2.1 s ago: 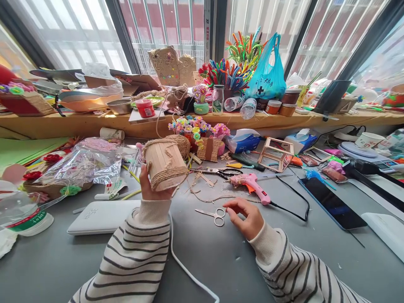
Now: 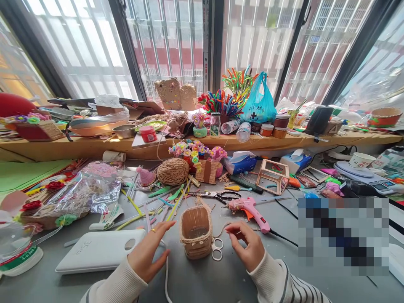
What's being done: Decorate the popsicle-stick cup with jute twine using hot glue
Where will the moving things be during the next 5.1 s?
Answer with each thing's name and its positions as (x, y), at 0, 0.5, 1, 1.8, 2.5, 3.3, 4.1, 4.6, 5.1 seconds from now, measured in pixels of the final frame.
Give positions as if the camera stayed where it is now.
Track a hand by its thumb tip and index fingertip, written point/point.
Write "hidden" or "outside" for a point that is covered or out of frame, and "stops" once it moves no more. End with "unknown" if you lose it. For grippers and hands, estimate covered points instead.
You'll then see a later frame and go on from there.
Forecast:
frayed jute twine strands: (201, 202) (201, 202) (201, 202) (194, 201) (189, 202) (191, 226) (194, 213) (192, 210) (197, 221)
left hand: (170, 246)/(176, 224) (190, 220)/(187, 223) (189, 218)/(186, 219) (179, 211)/(180, 211) (170, 217)/(170, 215) (170, 245)/(175, 242) (176, 229)/(178, 224) (179, 219)/(177, 213) (180, 212)/(180, 207)
right hand: (231, 234)/(225, 232) (230, 236)/(225, 235) (230, 236)/(225, 234) (235, 232)/(228, 232) (240, 229)/(232, 233) (241, 228)/(233, 231) (234, 229)/(230, 225) stops

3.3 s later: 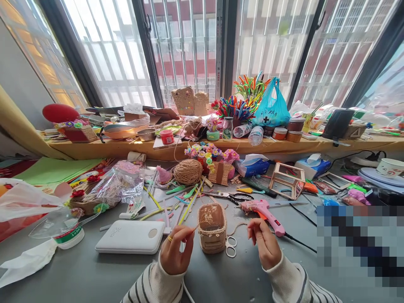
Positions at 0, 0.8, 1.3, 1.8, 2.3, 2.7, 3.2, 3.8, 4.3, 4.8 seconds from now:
frayed jute twine strands: (206, 220) (210, 208) (209, 205) (214, 216) (221, 232) (230, 236) (230, 235) (229, 231) (229, 233) (233, 237)
left hand: (189, 234)/(194, 231) (195, 220)/(197, 215) (196, 212)/(195, 206) (197, 205)/(197, 201) (202, 234)/(207, 235) (209, 242)/(214, 241) stops
right hand: (255, 226)/(247, 229) (248, 226)/(244, 223) (247, 226)/(243, 223) (247, 225)/(242, 224) (249, 226)/(243, 229) (251, 227)/(245, 232) (247, 227)/(244, 237) (246, 230)/(241, 231) (250, 227)/(241, 231) (256, 229)/(243, 232)

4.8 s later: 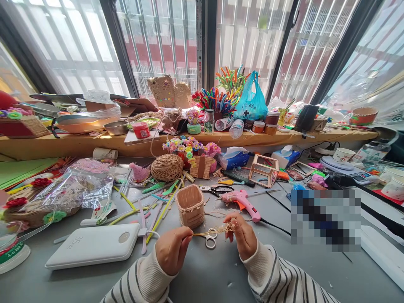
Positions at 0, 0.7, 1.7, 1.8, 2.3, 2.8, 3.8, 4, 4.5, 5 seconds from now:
frayed jute twine strands: (211, 231) (211, 228) (213, 227) (213, 227) (210, 224) (208, 226) (205, 225) (205, 225) (208, 226) (209, 229)
left hand: (186, 238)/(192, 236) (186, 235)/(191, 232) (195, 235)/(198, 232) (195, 235)/(197, 234) (190, 236)/(194, 235) (191, 235)/(194, 232) (190, 230)/(188, 237) (191, 230)/(187, 239) (193, 232)/(189, 241) (194, 234)/(189, 244)
right hand: (234, 221)/(223, 224) (233, 221)/(231, 224) (229, 219)/(228, 224) (228, 219)/(227, 224) (234, 220)/(231, 217) (235, 224)/(231, 219) (228, 228)/(226, 220) (227, 226)/(224, 218) stops

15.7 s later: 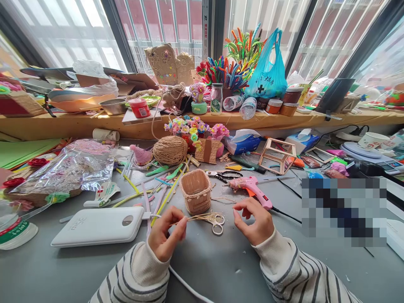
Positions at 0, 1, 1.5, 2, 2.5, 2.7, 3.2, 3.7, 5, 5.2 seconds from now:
popsicle-stick cup: (196, 192) (196, 192) (196, 192) (205, 215) stops
frayed jute twine strands: (203, 217) (171, 182) (176, 185) (181, 189) stops
left hand: (184, 218)/(182, 228) (162, 186)/(155, 182) (202, 205)/(186, 177) (204, 206)/(201, 194) stops
right hand: (237, 213)/(234, 211) (236, 213)/(233, 212) (236, 213)/(234, 211) (229, 197)/(225, 195) (219, 196)/(214, 195) (218, 196)/(214, 195) (218, 197)/(210, 193) (218, 197)/(213, 195) stops

